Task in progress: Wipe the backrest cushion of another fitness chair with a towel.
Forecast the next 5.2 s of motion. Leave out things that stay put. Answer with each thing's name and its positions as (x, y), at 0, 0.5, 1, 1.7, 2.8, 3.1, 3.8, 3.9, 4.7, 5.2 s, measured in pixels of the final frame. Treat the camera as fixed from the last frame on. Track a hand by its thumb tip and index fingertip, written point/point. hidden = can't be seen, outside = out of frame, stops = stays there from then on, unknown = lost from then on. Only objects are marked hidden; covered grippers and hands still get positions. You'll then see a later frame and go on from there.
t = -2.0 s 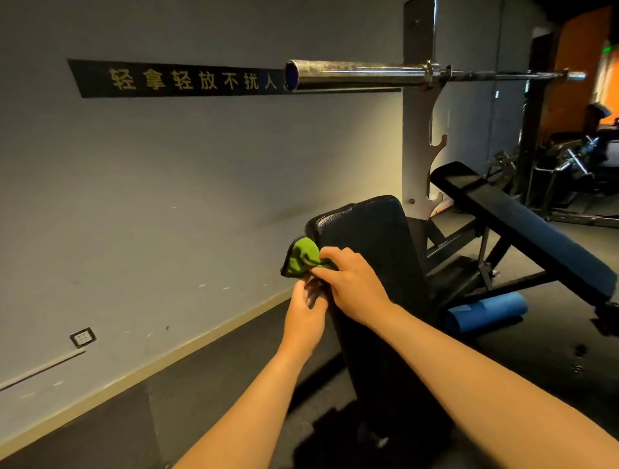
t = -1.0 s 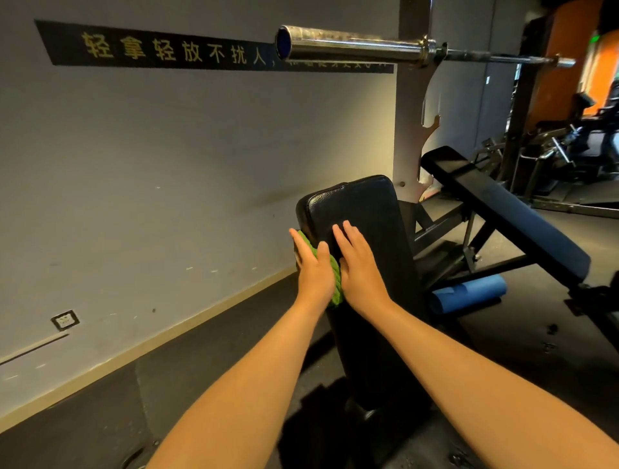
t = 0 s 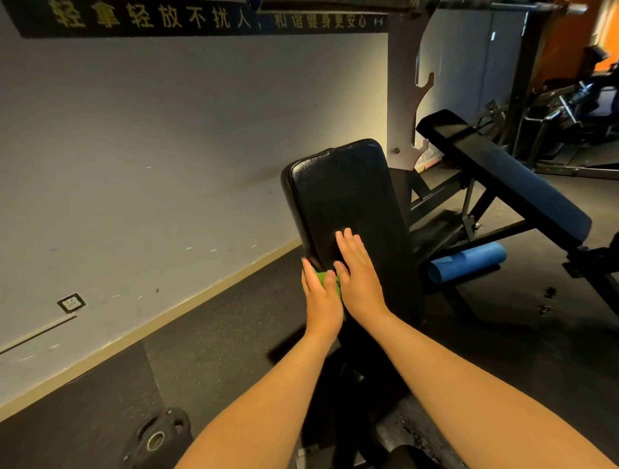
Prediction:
green and gray towel: (325, 283) (305, 250) (305, 190) (367, 139) (378, 180) (340, 167) (330, 165) (365, 179) (385, 225) (354, 228)
left hand: (330, 266)/(303, 254) (298, 231)/(298, 225) (295, 201)/(282, 172) (343, 191)/(336, 151) (335, 193)/(333, 153) (329, 196)/(316, 156) (323, 201)/(291, 165) (321, 206)/(287, 174) (324, 236)/(292, 213) (328, 245)/(296, 218)
right hand: (336, 263)/(339, 231) (308, 248)/(312, 217) (300, 212)/(293, 186) (372, 141)/(363, 124) (377, 186)/(378, 161) (343, 185)/(336, 155) (340, 181)/(326, 153) (366, 187)/(362, 157) (388, 221)/(399, 203) (358, 244)/(348, 211)

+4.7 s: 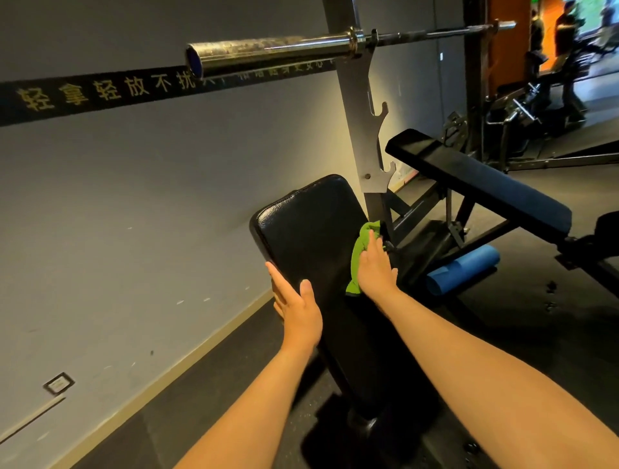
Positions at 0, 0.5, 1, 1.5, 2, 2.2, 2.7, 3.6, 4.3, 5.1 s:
green and gray towel: (365, 255) (332, 266) (337, 271) (369, 270) (357, 275) (362, 268) (311, 355) (338, 379) (345, 382) (362, 408)
left hand: (302, 280)/(266, 262) (307, 288)/(270, 266) (307, 290)/(272, 272) (307, 292)/(272, 275) (314, 311)/(280, 286) (315, 312)/(282, 288) (318, 368)/(305, 348) (354, 397)/(360, 391) (362, 394)/(369, 381) (373, 413)/(380, 399)
right hand: (366, 252)/(374, 231) (339, 281)/(322, 250) (335, 295)/(326, 262) (364, 278)/(370, 252) (355, 274)/(358, 247) (356, 274)/(364, 250) (318, 379)/(306, 352) (356, 368)/(360, 336) (377, 399)/(379, 365) (382, 410)/(378, 388)

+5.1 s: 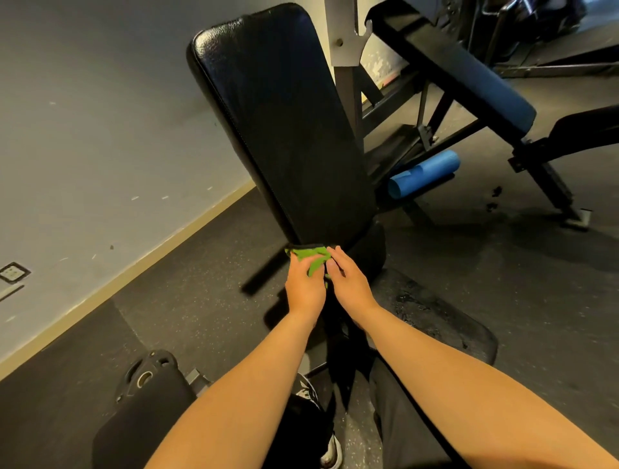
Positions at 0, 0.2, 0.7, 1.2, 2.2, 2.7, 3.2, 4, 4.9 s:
green and gray towel: (311, 258) (319, 265) (272, 142) (309, 220) (261, 134) (325, 232) (282, 123) (294, 134) (326, 137)
left hand: (321, 262)/(328, 251) (326, 269)/(320, 256) (275, 197)/(252, 178) (274, 204)/(254, 181) (248, 195)/(247, 192) (291, 206)/(259, 191) (271, 171)/(240, 154) (274, 177)/(237, 156) (280, 183)/(238, 159)
right hand: (329, 259)/(328, 245) (322, 262)/(316, 254) (274, 145)/(272, 124) (309, 242)/(298, 213) (257, 156)/(250, 115) (312, 247)/(318, 217) (282, 147)/(273, 126) (288, 157)/(281, 124) (312, 151)/(322, 121)

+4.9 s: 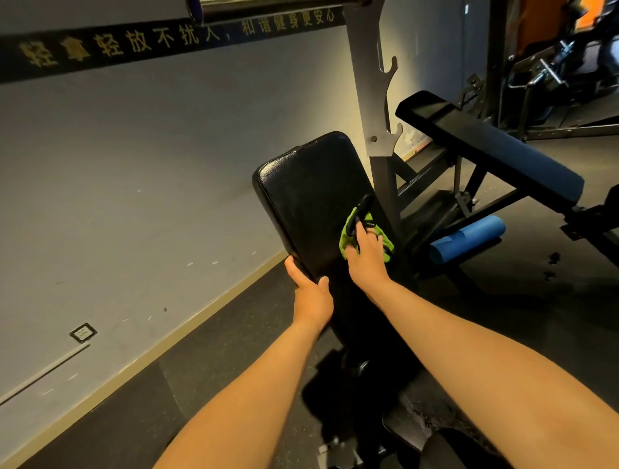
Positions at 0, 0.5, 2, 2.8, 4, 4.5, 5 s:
green and gray towel: (365, 233) (343, 204) (395, 243) (389, 269) (395, 287) (371, 321) (401, 305)
left hand: (323, 276)/(287, 255) (332, 257)/(297, 220) (345, 264)/(331, 230) (346, 270)/(336, 233) (353, 313)/(315, 297) (354, 318)/(316, 300) (359, 325)/(322, 307)
right hand: (352, 245)/(361, 219) (341, 225)/(333, 197) (390, 259)/(390, 244) (377, 288)/(379, 272) (386, 305)/(395, 287) (370, 341)/(369, 323) (394, 317)/(402, 301)

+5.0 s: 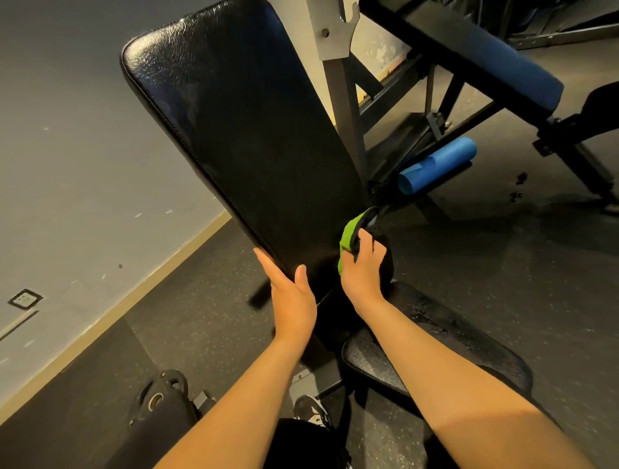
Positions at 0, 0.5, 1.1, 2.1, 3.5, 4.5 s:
green and gray towel: (356, 237) (312, 277) (227, 181) (168, 103) outside outside
left hand: (303, 264)/(258, 247) (288, 272)/(253, 249) (227, 217)/(219, 193) (157, 166)/(179, 156) (232, 20)/(223, 14) (265, 48)/(227, 11)
right hand: (348, 250)/(357, 231) (301, 295)/(300, 281) (238, 203)/(225, 199) (177, 144)/(172, 134) (245, 2)/outside outside

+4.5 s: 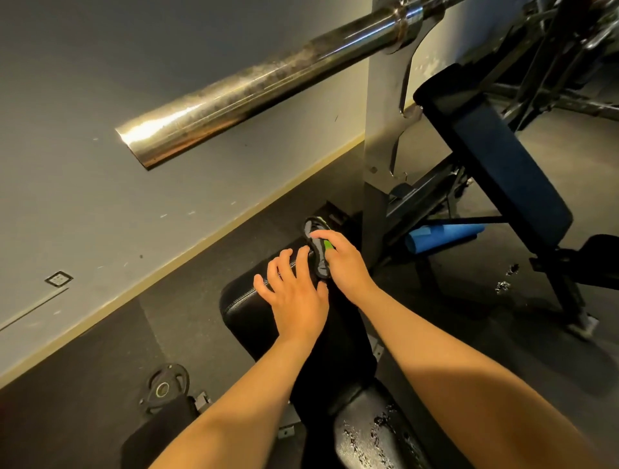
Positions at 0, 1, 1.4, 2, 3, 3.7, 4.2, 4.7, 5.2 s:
green and gray towel: (321, 246) (342, 274) (337, 259) (346, 298) (362, 346) (321, 352) (311, 316) (306, 283) (268, 320)
left hand: (321, 284)/(300, 251) (329, 286)/(302, 263) (341, 317)/(317, 299) (323, 311)/(275, 333) (347, 361)/(308, 379) (305, 371)/(272, 383) (292, 380)/(265, 378) (278, 367)/(252, 361) (271, 362)/(246, 358)
right hand: (329, 249)/(311, 236) (342, 285)/(336, 258) (339, 264)/(332, 239) (345, 307)/(346, 278) (359, 355)/(363, 331) (320, 374)/(305, 362) (298, 345)/(289, 322) (296, 314)/(285, 291) (273, 350)/(262, 333)

